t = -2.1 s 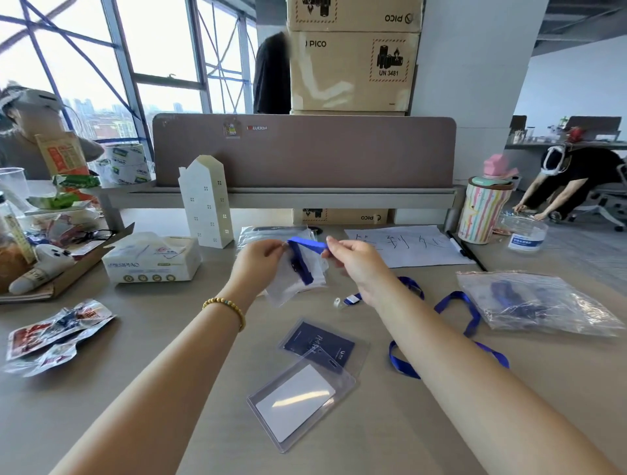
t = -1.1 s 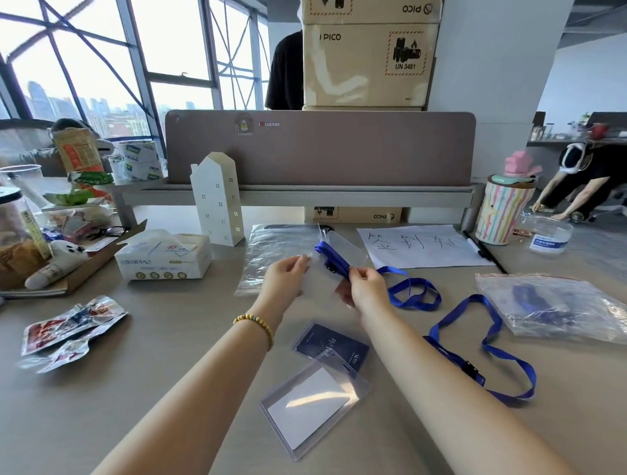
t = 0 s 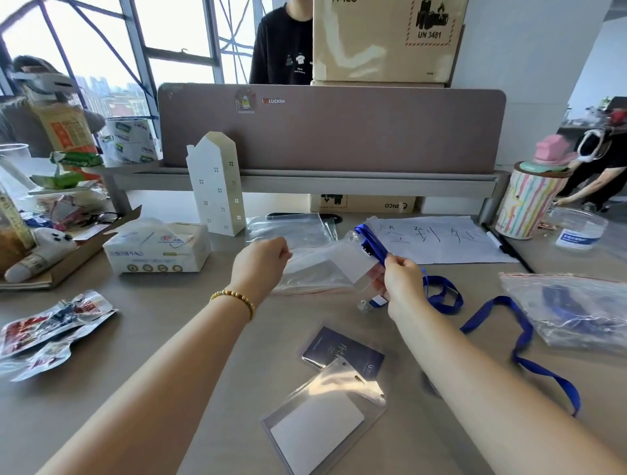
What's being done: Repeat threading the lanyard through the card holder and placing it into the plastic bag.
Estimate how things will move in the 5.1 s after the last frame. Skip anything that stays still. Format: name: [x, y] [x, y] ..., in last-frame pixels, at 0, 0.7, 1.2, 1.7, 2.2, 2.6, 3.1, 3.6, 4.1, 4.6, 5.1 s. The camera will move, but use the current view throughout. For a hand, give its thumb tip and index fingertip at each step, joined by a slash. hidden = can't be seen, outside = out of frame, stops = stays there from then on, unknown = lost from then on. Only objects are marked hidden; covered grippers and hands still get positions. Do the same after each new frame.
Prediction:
clear card holder wrapped in blue lanyard: [361, 257] [394, 266] [396, 272] [356, 297] [357, 284] [338, 292] [333, 306] [327, 301] [323, 268] [334, 312] [337, 318]
clear plastic zip bag: [304, 261] [331, 281] [345, 294] [341, 303] [352, 301] [341, 301] [328, 296] [328, 299] [325, 238] [337, 244] [339, 258]
left hand: [285, 245]/[280, 253] [307, 291]/[309, 277] [321, 281]/[315, 283] [312, 270]/[305, 281] [333, 267]/[324, 278] [327, 267]/[325, 272] [318, 338]/[320, 304] [276, 308]/[311, 274] [264, 168]/[275, 173] [271, 125]/[269, 134] [371, 136]/[362, 146]
right hand: [390, 254]/[383, 255] [434, 263]/[424, 265] [435, 263]/[426, 265] [384, 281]/[379, 290] [386, 275]/[384, 287] [375, 280]/[374, 295] [385, 329]/[360, 283] [391, 309]/[384, 320] [379, 169]/[370, 186] [375, 112]/[371, 134] [376, 124]/[373, 139]

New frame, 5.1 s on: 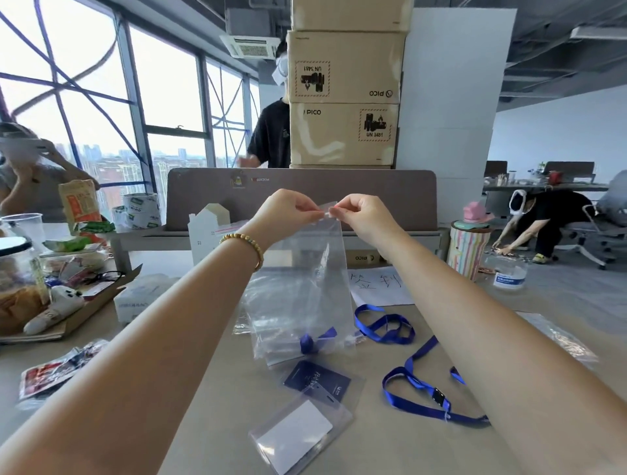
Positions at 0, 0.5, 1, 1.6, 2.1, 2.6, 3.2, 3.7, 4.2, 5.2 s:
clear card holder wrapped in blue lanyard: [309, 343] [309, 349] [312, 356] [313, 375] [311, 393] [308, 388] [317, 371] [320, 368] [324, 364] [353, 322]
clear plastic zip bag: [300, 289] [299, 298] [298, 303] [311, 322] [309, 350] [312, 351] [310, 366] [319, 367] [322, 363] [357, 310]
left hand: [326, 213]/[321, 219] [329, 223]/[323, 231] [313, 240]/[303, 252] [299, 273]/[284, 288] [263, 306]/[257, 324] [249, 319]/[261, 331] [264, 359]/[264, 381] [289, 352]/[291, 342] [277, 358]/[278, 351] [320, 322]/[316, 326]
right hand: [329, 206]/[328, 215] [328, 220]/[330, 228] [341, 233]/[339, 241] [365, 261]/[364, 270] [384, 305]/[380, 312] [377, 318]/[365, 334] [359, 358]/[364, 378] [347, 353]/[347, 340] [351, 353]/[353, 353] [403, 302]/[399, 307]

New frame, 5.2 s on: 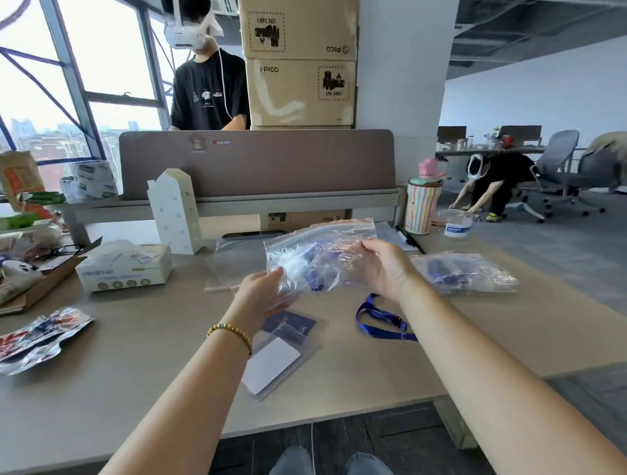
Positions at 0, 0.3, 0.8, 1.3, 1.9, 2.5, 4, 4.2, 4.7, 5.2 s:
clear card holder wrapped in blue lanyard: [315, 265] [375, 274] [444, 263] [452, 271] hidden hidden hidden hidden hidden hidden
clear plastic zip bag: [319, 257] [375, 276] [446, 270] [456, 280] [465, 266] stops
clear card holder with white card: [274, 362] hidden hidden hidden hidden [269, 366] [284, 336] [283, 336] [278, 334] [276, 331]
blue lanyard with black buckle: [382, 319] [382, 319] [382, 319] [382, 319] [382, 319] [382, 319] [389, 312] [390, 314] [389, 318] [401, 315]
left hand: [285, 268]/[282, 273] [339, 266]/[344, 272] [411, 245]/[415, 249] [426, 250]/[423, 248] [359, 268]/[358, 269] [291, 328]/[275, 301] [270, 307]/[268, 324] [267, 309]/[268, 321] [261, 308]/[266, 317] [258, 307]/[262, 317]
right hand: [359, 244]/[354, 247] [417, 274]/[414, 281] [487, 251]/[485, 255] [495, 254]/[501, 255] [426, 260]/[422, 243] [316, 309]/[312, 297] [384, 312]/[399, 301] [391, 319]/[389, 299] [345, 307]/[331, 300] [336, 323]/[353, 308]

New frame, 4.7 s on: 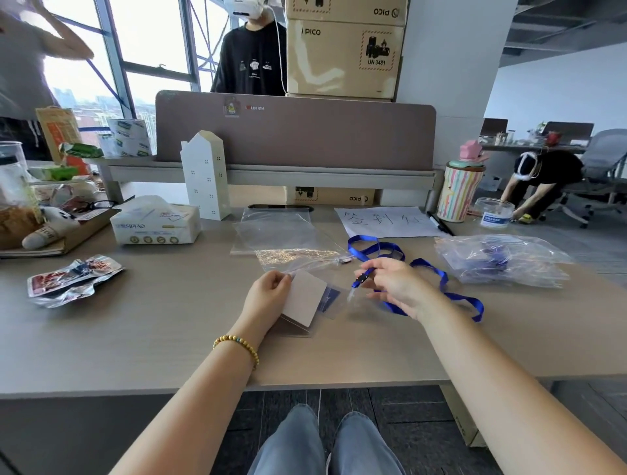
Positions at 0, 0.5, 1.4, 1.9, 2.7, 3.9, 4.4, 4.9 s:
clear card holder with white card: [305, 299] [303, 296] [305, 304] [299, 300] [284, 286] [303, 284] [282, 248] [267, 226]
blue lanyard with black buckle: [431, 288] [442, 290] [410, 295] [410, 299] [393, 307] [329, 270] [308, 222] [291, 233]
left hand: [288, 273]/[291, 283] [284, 272]/[288, 282] [298, 278]/[301, 280] [298, 274]/[295, 268] [276, 254]/[279, 256] [320, 261]/[321, 266] [279, 227]/[278, 232] [249, 217]/[255, 221]
right hand: [374, 281]/[360, 272] [363, 298]/[381, 285] [333, 259]/[331, 256] [306, 265]/[310, 267] [307, 279]/[306, 291] [325, 237]/[325, 233] [320, 225]/[312, 231] [309, 243]/[306, 263]

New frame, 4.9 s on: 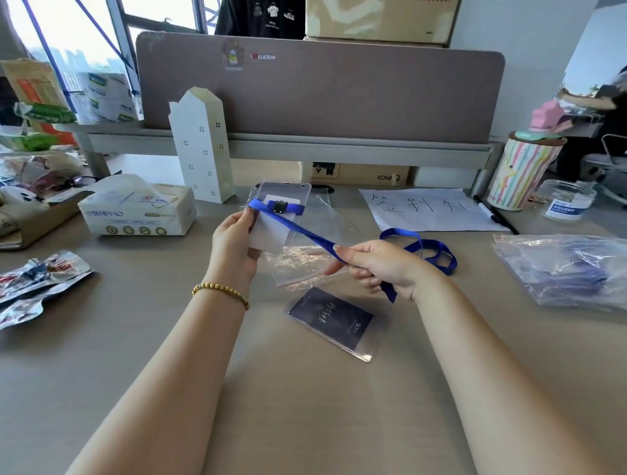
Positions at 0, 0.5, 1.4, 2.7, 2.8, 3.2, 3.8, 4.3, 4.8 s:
clear card holder with white card: [275, 218] [333, 288] [332, 229] [371, 242] [370, 242] [356, 266] [336, 264] [335, 243] [329, 247]
blue lanyard with black buckle: [309, 233] [340, 282] [335, 223] [371, 226] [368, 226] [341, 252] [339, 245] [344, 238] [343, 244]
clear plastic zip bag: [304, 245] [304, 245] [304, 245] [306, 235] [305, 236] [321, 228] [327, 242] [323, 236] [322, 239]
left hand: [253, 207]/[259, 212] [328, 255]/[326, 262] [318, 209]/[325, 217] [296, 265]/[306, 262] [295, 256]/[297, 265] [293, 234]/[293, 248] [314, 242]/[317, 237] [317, 245]/[315, 252] [312, 278]/[310, 260]
right hand: [333, 247]/[327, 274] [346, 247]/[348, 260] [346, 227]/[360, 230] [383, 227]/[382, 233] [381, 228]/[378, 232] [354, 247]/[358, 254] [350, 250]/[349, 255] [348, 253]/[338, 253] [367, 256]/[353, 237]

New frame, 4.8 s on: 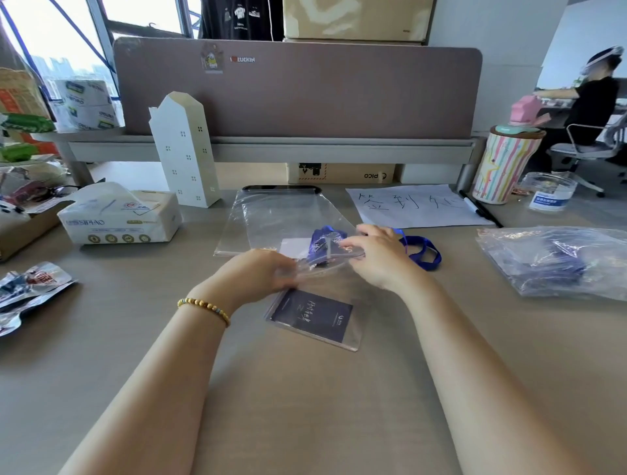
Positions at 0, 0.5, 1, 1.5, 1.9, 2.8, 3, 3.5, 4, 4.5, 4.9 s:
clear card holder with white card: [313, 248] [311, 247] [305, 238] [301, 239] [302, 250] [308, 311] [306, 313] [310, 320] [307, 332] [306, 337] [308, 344]
blue lanyard with black buckle: [327, 244] [326, 244] [315, 238] [318, 241] [323, 250] [335, 306] [335, 308] [336, 311] [335, 323] [334, 327] [337, 332]
clear plastic zip bag: [304, 240] [303, 238] [313, 234] [303, 180] [300, 154] [286, 227] [293, 234] [301, 245] [303, 271] [309, 276] [319, 281]
left hand: [297, 279]/[295, 262] [293, 267]/[289, 266] [279, 226]/[279, 229] [251, 92]/[259, 107] [230, 9]/[230, 10] [351, 101]/[342, 113] [361, 115]/[348, 127] [353, 132]/[343, 143] [325, 167]/[314, 181] [278, 193]/[262, 208] [242, 195]/[238, 217]
right hand: [351, 255]/[338, 236] [368, 246]/[361, 250] [371, 217]/[366, 225] [386, 88]/[375, 117] [414, 5]/[395, 44] [351, 82]/[349, 109] [358, 96]/[354, 119] [377, 119]/[376, 135] [382, 156]/[380, 168] [411, 164]/[408, 176] [434, 169]/[427, 182]

